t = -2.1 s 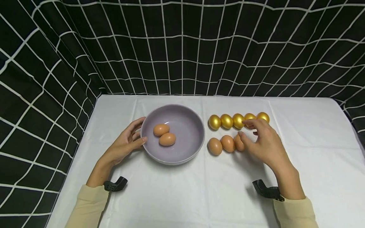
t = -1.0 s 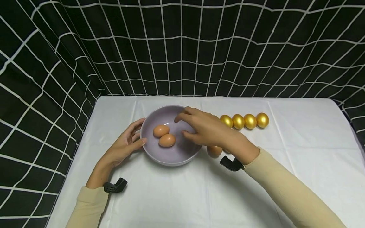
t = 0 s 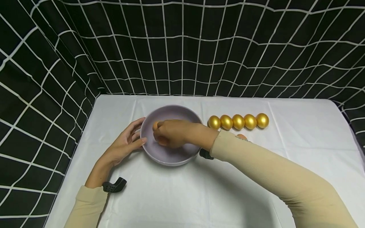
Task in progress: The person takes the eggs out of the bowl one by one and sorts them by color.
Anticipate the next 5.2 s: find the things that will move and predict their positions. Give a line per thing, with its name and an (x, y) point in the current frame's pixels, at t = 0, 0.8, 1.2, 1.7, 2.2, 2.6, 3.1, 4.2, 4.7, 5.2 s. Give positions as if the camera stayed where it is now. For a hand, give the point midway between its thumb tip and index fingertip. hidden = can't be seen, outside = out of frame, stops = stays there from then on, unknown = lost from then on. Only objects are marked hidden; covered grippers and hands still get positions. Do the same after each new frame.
brown egg: (165, 140) (166, 141) (169, 137) (176, 131) (189, 125) (201, 124) (207, 124) (241, 124) (253, 130) (257, 136)
right hand: (171, 139) (173, 140) (175, 138) (183, 129) (197, 123) (209, 123) (214, 123) (245, 123) (253, 126) (256, 131)

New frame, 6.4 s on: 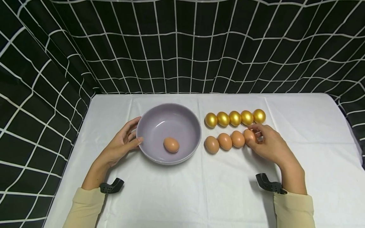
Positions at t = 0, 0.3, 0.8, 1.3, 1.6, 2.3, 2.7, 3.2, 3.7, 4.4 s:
brown egg: (171, 145) (171, 145) (171, 145) (171, 145) (171, 145) (171, 145) (171, 145) (168, 145) (172, 143) (180, 136)
right hand: (249, 132) (249, 129) (232, 121) (208, 120) (193, 123) (177, 133) (174, 141) (175, 141) (179, 142) (185, 137)

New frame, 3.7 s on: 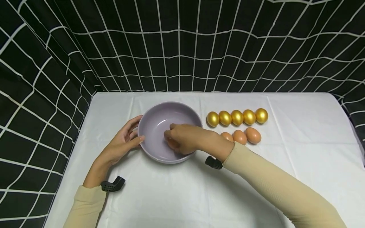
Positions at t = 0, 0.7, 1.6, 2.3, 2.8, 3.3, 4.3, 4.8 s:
brown egg: (173, 142) (181, 136) (202, 125) (226, 122) (248, 122) (264, 121) (266, 131) (264, 134)
right hand: (180, 141) (187, 136) (208, 124) (231, 121) (251, 120) (264, 119) (265, 126) (262, 129)

